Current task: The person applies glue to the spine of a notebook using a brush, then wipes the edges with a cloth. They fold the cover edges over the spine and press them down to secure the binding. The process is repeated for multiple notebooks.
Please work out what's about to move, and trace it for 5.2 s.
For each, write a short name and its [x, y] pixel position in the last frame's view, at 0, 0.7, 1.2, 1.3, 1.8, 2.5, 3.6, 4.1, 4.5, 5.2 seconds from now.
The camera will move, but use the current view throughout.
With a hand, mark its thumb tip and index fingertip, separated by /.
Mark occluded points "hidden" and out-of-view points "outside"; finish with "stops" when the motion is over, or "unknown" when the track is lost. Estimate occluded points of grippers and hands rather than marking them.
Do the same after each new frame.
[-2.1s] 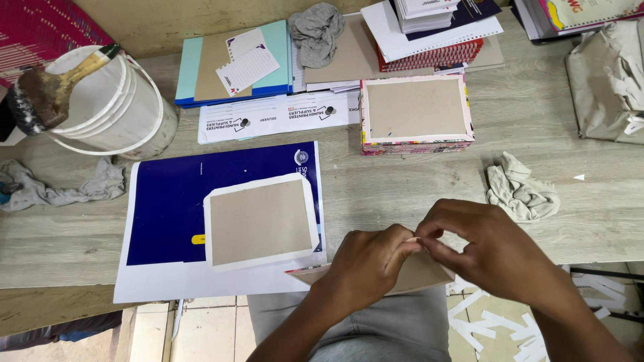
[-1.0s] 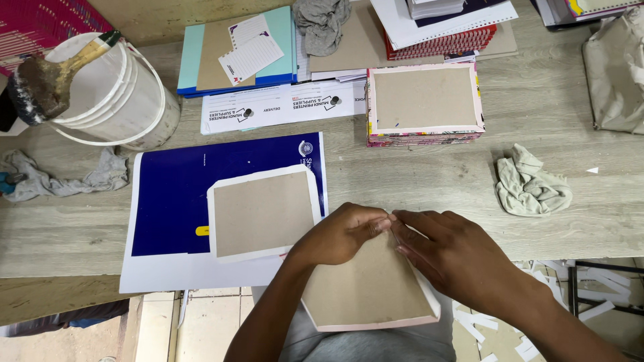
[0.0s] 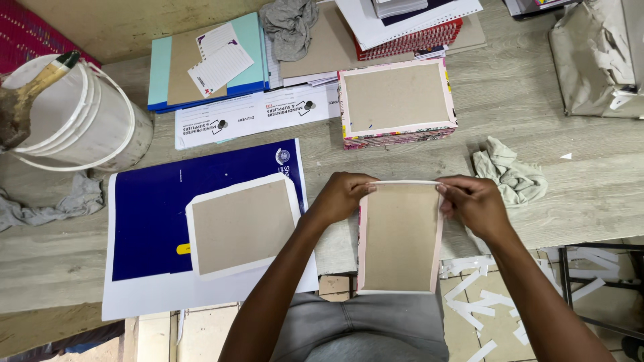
pink floral-wrapped cover board: [399, 237] [408, 239] [374, 252] [374, 254] [370, 252] [370, 254] [381, 253] [417, 272] [411, 283] [397, 278]
crumpled pale wiping cloth: [511, 173] [511, 173] [511, 173] [506, 175] [417, 199] [463, 196] [507, 205] stops
left hand: [376, 187]/[380, 190] [392, 205]/[390, 192] [374, 223]/[395, 200] [372, 224]/[394, 201] [380, 221]/[385, 214] [371, 219]/[380, 209] [368, 198]/[359, 163] [390, 240]/[394, 221] [397, 253]/[379, 269] [392, 272]/[377, 223]
right hand: [441, 188]/[436, 185] [411, 195]/[428, 179] [441, 236]/[447, 216] [478, 208]/[483, 189] [420, 221]/[413, 222] [471, 219]/[470, 229] [407, 274]/[400, 283] [450, 250]/[436, 249] [416, 256]/[436, 276] [433, 268]/[449, 277]

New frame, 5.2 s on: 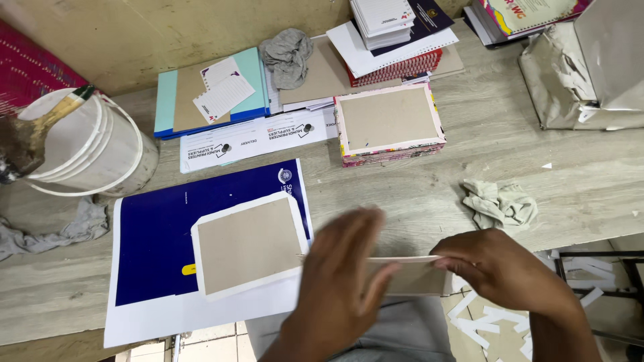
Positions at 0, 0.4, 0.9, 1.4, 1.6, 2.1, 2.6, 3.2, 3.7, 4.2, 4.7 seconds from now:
pink floral-wrapped cover board: [401, 276] [396, 302] [389, 306] [388, 312] [389, 314] [365, 315] [364, 279] [387, 290] [412, 309] [406, 307] [405, 302]
left hand: [397, 265]/[380, 220] [393, 272]/[399, 268] [393, 273]/[385, 287] [394, 269]/[383, 287] [392, 272]/[382, 287] [374, 265]/[367, 282] [322, 233]/[321, 258] [380, 259]/[372, 233] [393, 270]/[393, 275] [398, 267]/[396, 272] [310, 254]/[363, 249]
right hand: [434, 263]/[449, 272] [401, 269]/[406, 270] [413, 272]/[411, 275] [411, 273]/[408, 274] [406, 273]/[406, 272] [390, 280]/[379, 267] [416, 267]/[405, 250] [403, 261]/[405, 271] [406, 280]/[404, 281] [400, 278]/[407, 283] [431, 257]/[427, 263]

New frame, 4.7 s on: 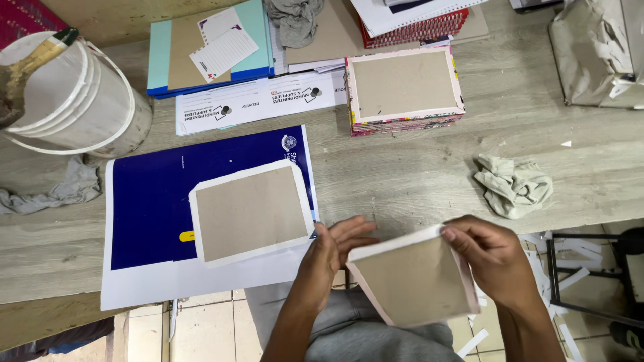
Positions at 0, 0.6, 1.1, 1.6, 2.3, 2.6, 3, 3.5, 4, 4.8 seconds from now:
pink floral-wrapped cover board: [413, 279] [382, 289] [392, 210] [385, 226] [380, 232] [381, 229] [381, 229] [379, 227] [403, 236] [399, 82]
crumpled pale wiping cloth: [513, 185] [513, 185] [513, 185] [513, 185] [371, 152] [420, 172] [428, 177] [500, 174] [504, 180] [504, 180]
left hand: [319, 227]/[372, 224] [346, 247]/[329, 263] [387, 176]/[371, 144] [389, 191]/[400, 163] [383, 198]/[390, 198] [385, 197]/[393, 194] [384, 199]/[391, 196] [351, 180]/[364, 167] [333, 200]/[347, 196] [365, 81]/[340, 70]
right hand: [443, 235]/[438, 241] [422, 250]/[415, 250] [426, 157]/[425, 157] [397, 193]/[403, 176] [377, 171]/[373, 169] [411, 187]/[408, 186] [420, 194]/[415, 193] [496, 184]/[513, 168] [425, 253]/[415, 252] [433, 81]/[453, 81]

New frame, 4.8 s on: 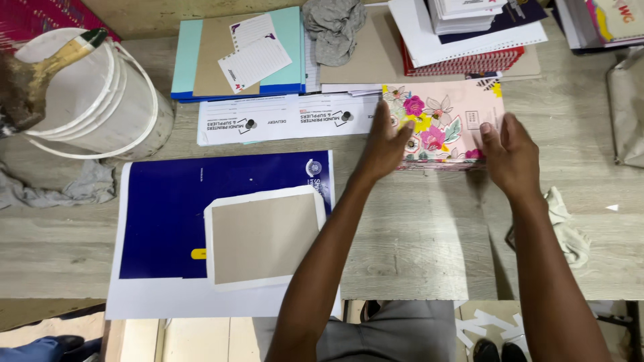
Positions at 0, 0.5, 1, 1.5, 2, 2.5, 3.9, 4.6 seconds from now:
pink floral-wrapped cover board: [443, 121] [458, 116] stops
wide wooden glue brush: [35, 77] [35, 77] [31, 74] outside [372, 243] [353, 203] [325, 186] [323, 181]
left hand: [410, 123]/[381, 101] [215, 243]/[202, 228] [51, 84]/[1, 44] [29, 77]/[46, 77] [325, 235]/[320, 202] [288, 263]/[284, 227] [284, 270]/[286, 229] [280, 266]/[281, 231]
right hand: [483, 130]/[505, 132] [393, 245]/[383, 247] [364, 245]/[360, 243] [359, 250]/[357, 239] [357, 259]/[368, 272] [334, 224]/[347, 229] [327, 198]/[333, 196] [329, 190]/[322, 188]

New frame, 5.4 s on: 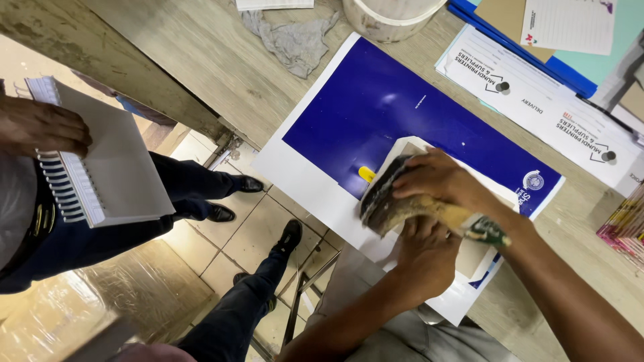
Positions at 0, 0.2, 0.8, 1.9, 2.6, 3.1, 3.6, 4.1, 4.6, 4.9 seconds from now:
wide wooden glue brush: [415, 203] [407, 221] [430, 167] [391, 199] [521, 176] [471, 272] [416, 243] [365, 236] [505, 303] [377, 264]
left hand: [441, 266]/[450, 250] [448, 259]/[457, 239] [445, 258]/[463, 220] [449, 249]/[458, 226] [451, 252]/[463, 217] [436, 193]/[430, 198] [453, 198]/[426, 196] [455, 198]/[429, 200] [450, 207]/[419, 188] [445, 210]/[422, 185]
right hand: [407, 211]/[397, 196] [408, 210]/[386, 205] [425, 180]/[407, 171] [415, 201]/[383, 196] [511, 192]/[539, 218] [474, 291]/[470, 277] [425, 265]/[425, 270] [398, 267]/[382, 218] [527, 341]/[512, 291] [421, 286]/[400, 251]

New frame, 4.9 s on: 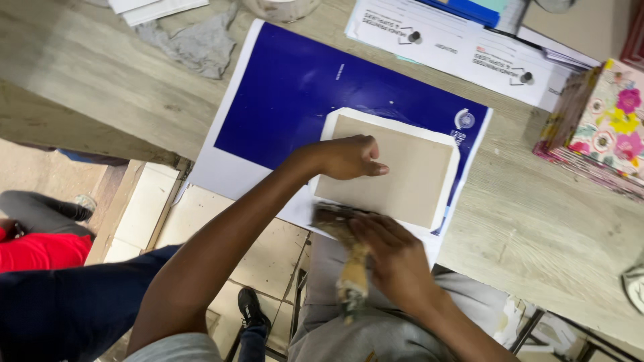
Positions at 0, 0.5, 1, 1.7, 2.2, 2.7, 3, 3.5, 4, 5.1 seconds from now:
wide wooden glue brush: [348, 241] [487, 232] [498, 174] [494, 181] [368, 98] [353, 159] [345, 202] outside outside outside
left hand: [390, 171]/[361, 153] [387, 172]/[373, 158] [379, 192]/[374, 165] [395, 199]/[379, 170] [403, 196]/[379, 171] [443, 221]/[409, 186] [440, 222]/[413, 194] [429, 231]/[396, 182] [431, 230]/[400, 178] [417, 233]/[426, 216]
right hand: [387, 250]/[357, 223] [479, 247]/[490, 258] [469, 186]/[485, 205] [477, 199]/[496, 217] [389, 114]/[397, 119] [354, 158]/[340, 153] [348, 196]/[328, 192] outside unknown

